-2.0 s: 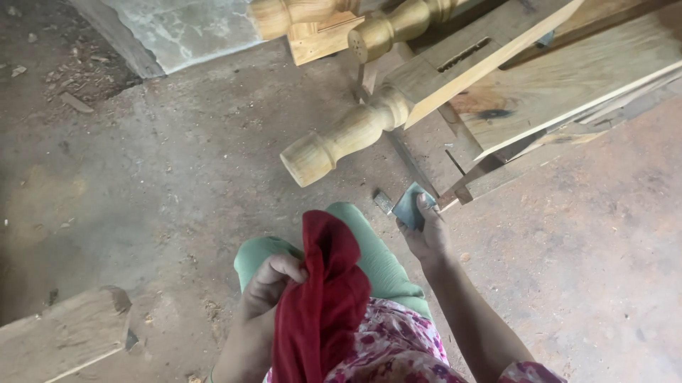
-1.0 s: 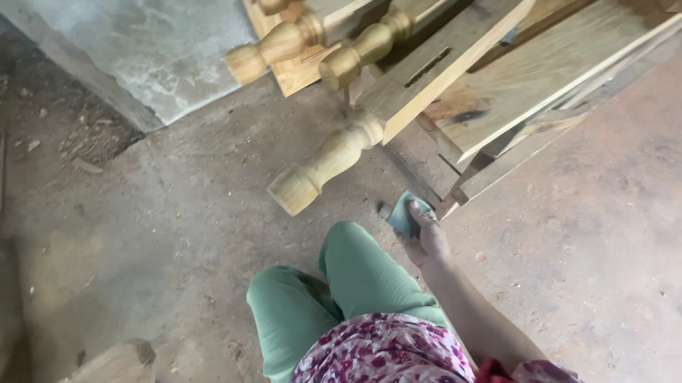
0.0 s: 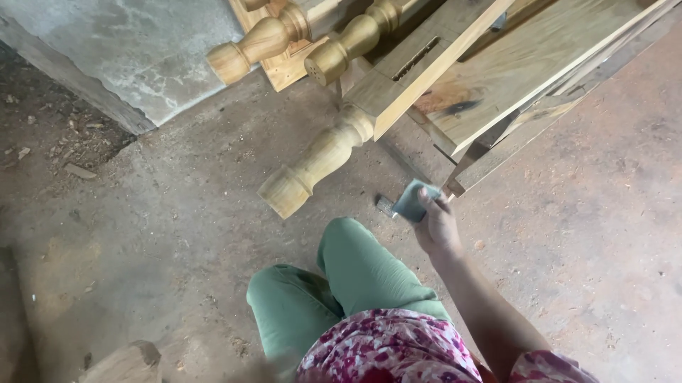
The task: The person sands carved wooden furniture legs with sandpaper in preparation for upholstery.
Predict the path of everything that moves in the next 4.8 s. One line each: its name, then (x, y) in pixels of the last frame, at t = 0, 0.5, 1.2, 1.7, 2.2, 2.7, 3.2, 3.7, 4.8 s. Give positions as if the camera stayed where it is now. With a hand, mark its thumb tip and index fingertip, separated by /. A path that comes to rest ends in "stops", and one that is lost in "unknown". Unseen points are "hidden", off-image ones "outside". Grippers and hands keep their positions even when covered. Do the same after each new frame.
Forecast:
red cloth: (398, 356) (361, 354) (361, 354) (361, 354) (361, 354) hidden hidden hidden hidden
folded gray sandpaper: (416, 201) (337, 156) (335, 147) (344, 173) (412, 217) (399, 230) (358, 192) (343, 178) (350, 178)
pale carved wooden leg with slots: (410, 74) (410, 71) (407, 73) (409, 71) (403, 74) (396, 70) (413, 63) stops
left hand: (273, 339)/(255, 293) (311, 197)/(277, 162) (316, 204)/(285, 168) (317, 204)/(285, 168) (343, 138)/(324, 126) (339, 141)/(329, 118) (329, 176)/(317, 129) (328, 178)/(314, 138) (336, 184)/(322, 133)
right hand: (422, 189)/(422, 185) (317, 171)/(314, 154) (323, 157)/(314, 149) (336, 198)/(329, 188) (409, 216)/(408, 212) (400, 225)/(397, 223) (374, 181)/(361, 178) (362, 148)/(342, 147) (371, 154)/(354, 151)

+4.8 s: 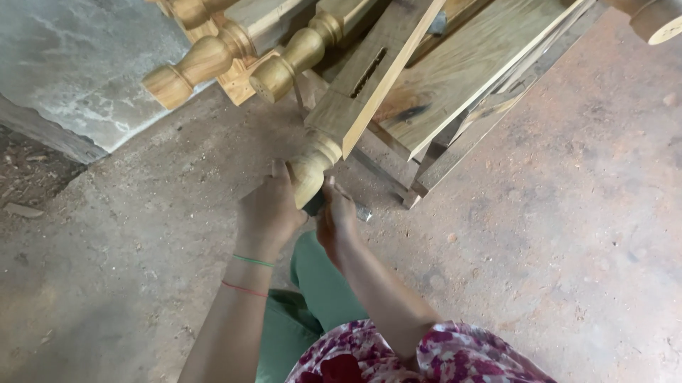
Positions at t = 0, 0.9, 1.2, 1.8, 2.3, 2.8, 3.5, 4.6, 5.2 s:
folded gray sandpaper: (315, 203) (322, 215) (304, 204) (321, 207) (282, 171) (288, 169) (281, 175) (302, 174) (300, 190)
pale carved wooden leg with slots: (360, 90) (357, 96) (358, 94) (358, 102) (351, 99) (353, 101) (345, 108) (365, 118) (367, 123)
left hand: (300, 214)/(280, 166) (310, 175)/(298, 168) (297, 215)/(273, 176) (304, 222)/(274, 193) (291, 228)/(270, 198) (281, 227)/(268, 204) (260, 245)/(246, 217) (281, 264)/(264, 215) (283, 261)/(257, 215)
right hand: (333, 178)/(317, 175) (340, 199)/(325, 199) (320, 177)/(299, 174) (312, 210)/(323, 186) (292, 184)/(285, 165) (283, 175)/(285, 148) (277, 181)/(280, 173) (303, 178)/(305, 172) (312, 196)/(309, 187)

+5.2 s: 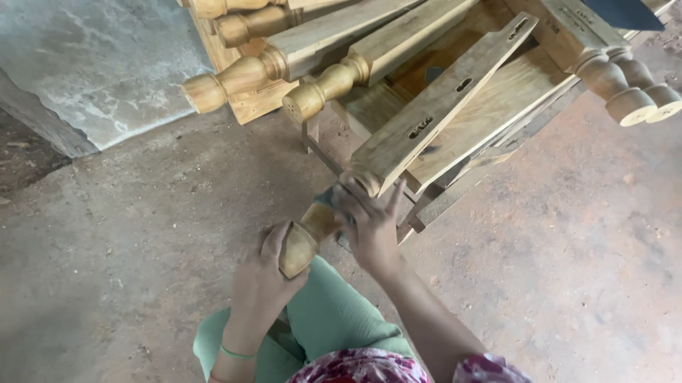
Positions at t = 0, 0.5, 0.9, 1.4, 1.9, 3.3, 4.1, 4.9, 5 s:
folded gray sandpaper: (328, 198) (313, 200) (330, 180) (319, 181) (339, 178) (361, 261) (354, 215) (345, 214) (344, 214)
left hand: (306, 265)/(289, 216) (308, 263)/(283, 216) (307, 264)/(280, 220) (310, 269)/(287, 221) (313, 261)/(285, 219) (367, 204)/(348, 176) (326, 220)/(332, 165) (322, 215)/(327, 163) (321, 211)/(328, 162)
right hand: (339, 206)/(336, 197) (322, 208)/(318, 196) (333, 183)/(332, 176) (322, 183)/(325, 177) (337, 182)/(337, 173) (365, 261)/(362, 262) (339, 219)/(331, 206) (328, 206)/(319, 197) (334, 214)/(325, 205)

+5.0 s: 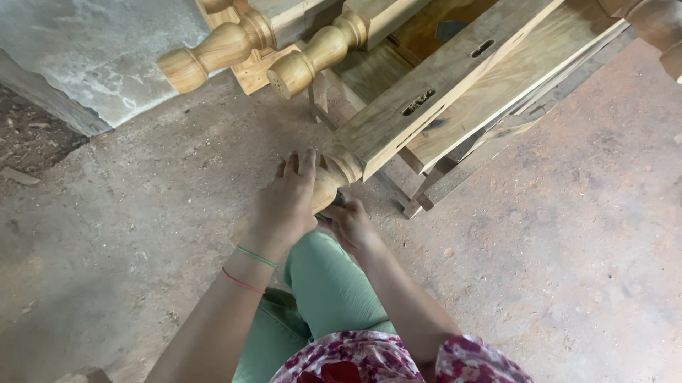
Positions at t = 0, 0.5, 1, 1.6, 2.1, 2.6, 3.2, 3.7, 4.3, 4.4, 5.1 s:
folded gray sandpaper: (337, 200) (359, 232) (357, 224) (354, 214) (356, 212) (357, 211) (378, 196) (300, 162) (298, 164) stops
left hand: (305, 202)/(307, 148) (337, 185)/(340, 183) (332, 207)/(323, 149) (328, 187)/(319, 167) (308, 199)/(303, 159) (318, 210)/(303, 168) (341, 196)/(321, 155) (287, 240)/(263, 187) (286, 243)/(257, 185) (288, 244)/(249, 180) (296, 245)/(236, 172)
right hand: (325, 201)/(316, 192) (365, 236)/(359, 224) (325, 195)/(311, 188) (344, 222)/(334, 207) (327, 194)/(314, 184) (363, 225)/(352, 210) (376, 207)/(376, 189) (294, 159)/(296, 141) (302, 162)/(305, 151) (304, 160)/(312, 156) (307, 182)/(317, 170)

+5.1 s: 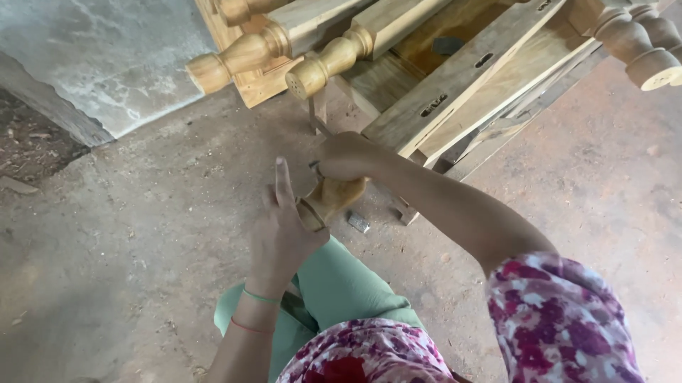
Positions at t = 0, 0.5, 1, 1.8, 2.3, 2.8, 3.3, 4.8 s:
folded gray sandpaper: (315, 167) (314, 174) (322, 167) (327, 169) (326, 206) (335, 210) (340, 206) (502, 218)
pale carved wooden leg with slots: (420, 122) (419, 125) (424, 124) (427, 123) (425, 126) (426, 121) (424, 123) (496, 98)
left hand: (323, 232)/(275, 161) (325, 234)/(274, 162) (333, 230)/(267, 165) (338, 235)/(271, 190) (341, 236)/(275, 190) (338, 234)/(273, 186) (335, 239)/(284, 190) (489, 212)/(454, 167)
right hand: (327, 180)/(335, 170) (330, 177)/(337, 177) (328, 173)/(332, 166) (334, 177)/(338, 173) (336, 214)/(330, 203) (348, 208)/(339, 193) (358, 204)/(350, 195) (509, 232)/(509, 212)

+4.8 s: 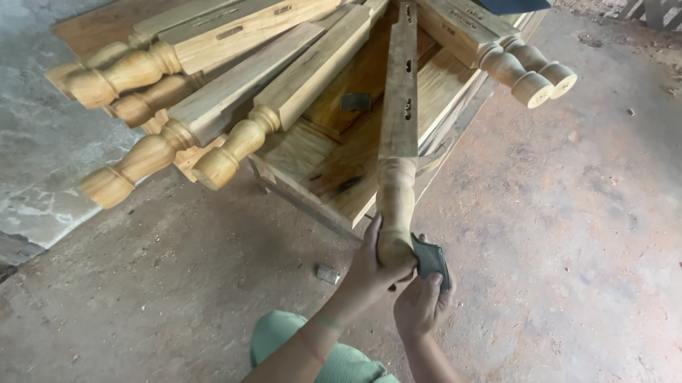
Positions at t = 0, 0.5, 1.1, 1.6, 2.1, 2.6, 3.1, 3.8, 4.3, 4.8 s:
folded gray sandpaper: (430, 261) (429, 207) (528, 145) (537, 104) (506, 98) (422, 160) (443, 200) (329, 213) (293, 212) (284, 230)
pale carved wooden leg with slots: (399, 138) (401, 111) (448, 80) (450, 60) (439, 51) stops
yellowish carved wooden leg: (286, 96) (286, 96) (286, 96) (286, 96) (290, 92) (294, 100) (333, 115) (326, 149) (317, 154) (317, 157)
left hand: (414, 262)/(377, 216) (374, 201)/(359, 174) (235, 196)/(200, 167) (223, 200)/(191, 178) (220, 208)/(184, 186) (227, 191)/(217, 184) (300, 226)/(288, 217) (304, 286)/(271, 261) (290, 280)/(259, 251) (301, 281)/(266, 250)
right hand: (440, 275)/(436, 253) (433, 211)/(432, 200) (531, 150)/(541, 145) (539, 108)/(548, 102) (498, 101)/(502, 87) (424, 165)/(420, 158) (450, 205)/(444, 200) (335, 234)/(331, 222) (302, 224)/(295, 219) (291, 236)/(286, 233)

